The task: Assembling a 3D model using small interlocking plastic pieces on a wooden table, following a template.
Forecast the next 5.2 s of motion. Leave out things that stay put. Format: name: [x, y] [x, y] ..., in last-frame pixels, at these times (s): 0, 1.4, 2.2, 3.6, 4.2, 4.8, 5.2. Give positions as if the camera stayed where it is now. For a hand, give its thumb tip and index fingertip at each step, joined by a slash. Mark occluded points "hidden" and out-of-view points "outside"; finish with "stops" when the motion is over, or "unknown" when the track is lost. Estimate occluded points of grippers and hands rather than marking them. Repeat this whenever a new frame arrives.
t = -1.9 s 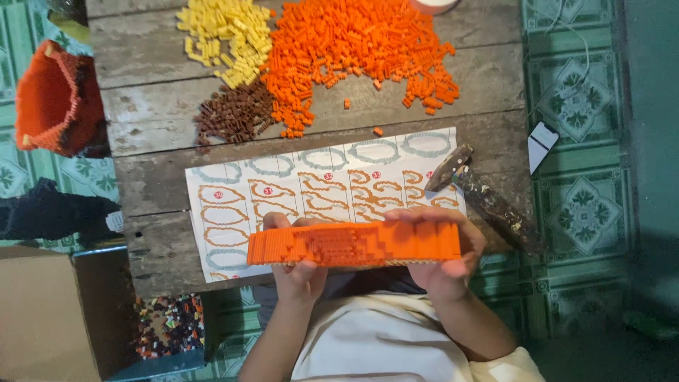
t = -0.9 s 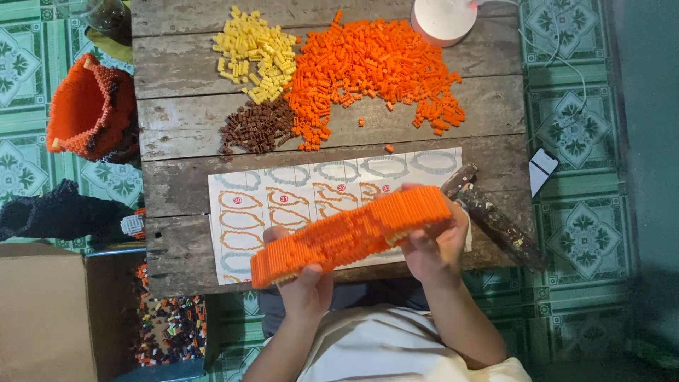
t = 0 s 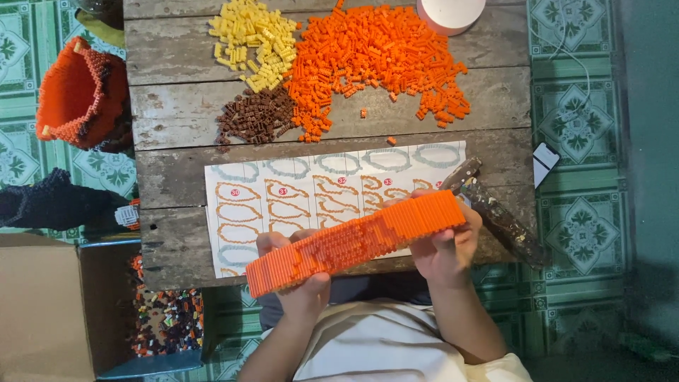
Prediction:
orange interlocking-brick model section with yellow inserts: [355, 242] [374, 265] [370, 261] [414, 273] [415, 276] [414, 263] [414, 259]
left hand: [323, 277]/[288, 249] [318, 310]/[261, 236] [342, 310]/[301, 211] [386, 286]/[393, 261] [392, 280]/[398, 267] [392, 263]/[389, 259] [390, 261]/[385, 253]
right hand: [448, 232]/[423, 207] [461, 274]/[434, 269] [399, 326]/[380, 332] [406, 296]/[426, 260] [443, 268]/[435, 264] [409, 280]/[434, 253] [402, 276]/[433, 244]

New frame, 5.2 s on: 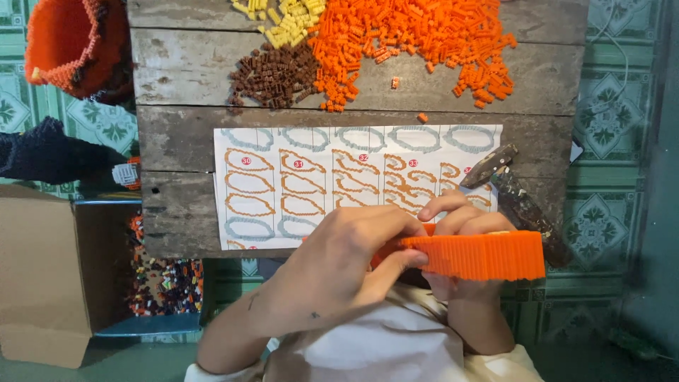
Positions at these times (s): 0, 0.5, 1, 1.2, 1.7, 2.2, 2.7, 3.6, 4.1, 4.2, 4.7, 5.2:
orange interlocking-brick model section with yellow inserts: [443, 256] [424, 207] [418, 213] [425, 227] [407, 211] [398, 197] [422, 213] [415, 258] [428, 251] [428, 253] [414, 258] [420, 255]
left hand: [419, 256]/[414, 247] [409, 206]/[412, 205] [409, 208]/[432, 197] [407, 222]/[424, 197] [382, 202]/[373, 173] [385, 173]/[385, 144] [390, 199]/[399, 166] [390, 284]/[396, 244] [400, 271]/[415, 223] [398, 271]/[416, 214] [381, 273]/[389, 211] [386, 269]/[388, 213]
right hand: [428, 271]/[462, 239] [424, 223]/[450, 169] [448, 222]/[480, 150] [467, 240]/[484, 166] [510, 185]/[513, 167] [501, 213]/[516, 176] [466, 249]/[489, 182] [434, 290]/[458, 232] [416, 291]/[438, 238] [419, 291]/[440, 242] [407, 297]/[423, 246] [409, 293]/[427, 245]

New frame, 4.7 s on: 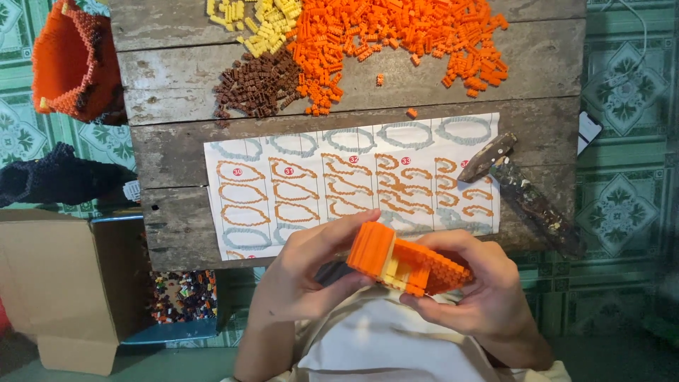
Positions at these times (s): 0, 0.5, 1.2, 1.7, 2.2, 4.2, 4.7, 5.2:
orange interlocking-brick model section with yellow inserts: [405, 262] [411, 259] [420, 259] [416, 271] [424, 300] [400, 374] [401, 370] [391, 364]
left hand: [370, 280]/[373, 216] [374, 275]/[375, 217] [382, 289]/[382, 212] [402, 284]/[423, 255] [406, 299]/[427, 266] outside outside outside
right hand: [402, 301]/[417, 248] [403, 298]/[420, 247] [431, 297]/[431, 235] [446, 301]/[448, 232] [468, 315]/[461, 279] unknown

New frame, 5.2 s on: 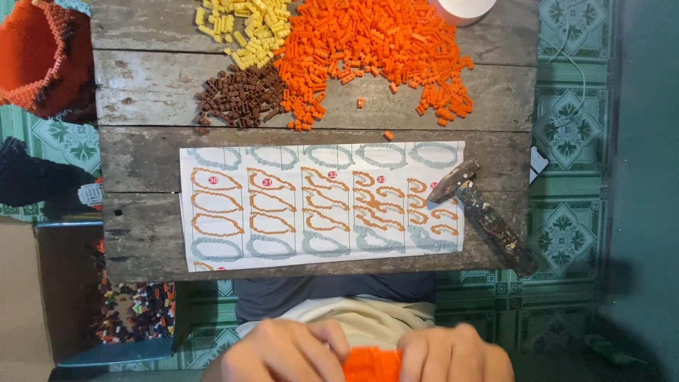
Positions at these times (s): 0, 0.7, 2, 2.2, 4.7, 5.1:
orange interlocking-brick model section with yellow inserts: [371, 365] [353, 318] [322, 324] [324, 320] [371, 347] [359, 276]
left hand: outside [287, 328]/[311, 316] [298, 308]/[255, 310] [300, 304]/[259, 302] [298, 359]/[324, 369] [307, 299]/[290, 258]

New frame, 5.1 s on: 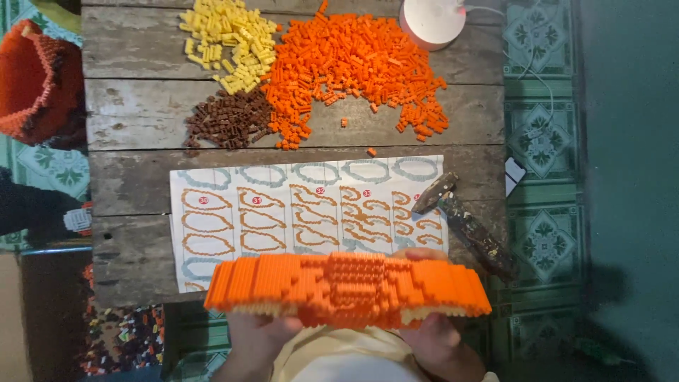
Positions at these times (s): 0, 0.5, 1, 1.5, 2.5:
orange interlocking-brick model section with yellow inserts: [350, 289] [346, 277] [347, 301] [355, 300] [319, 217]
left hand: [300, 315]/[282, 274] [290, 297]/[272, 249] [322, 325]/[310, 295] [322, 327]/[316, 292] [289, 234]/[240, 190]
right hand: [450, 334]/[414, 257] [429, 301]/[414, 238] [403, 309]/[441, 213] [405, 314]/[451, 239] [458, 234]/[476, 199]

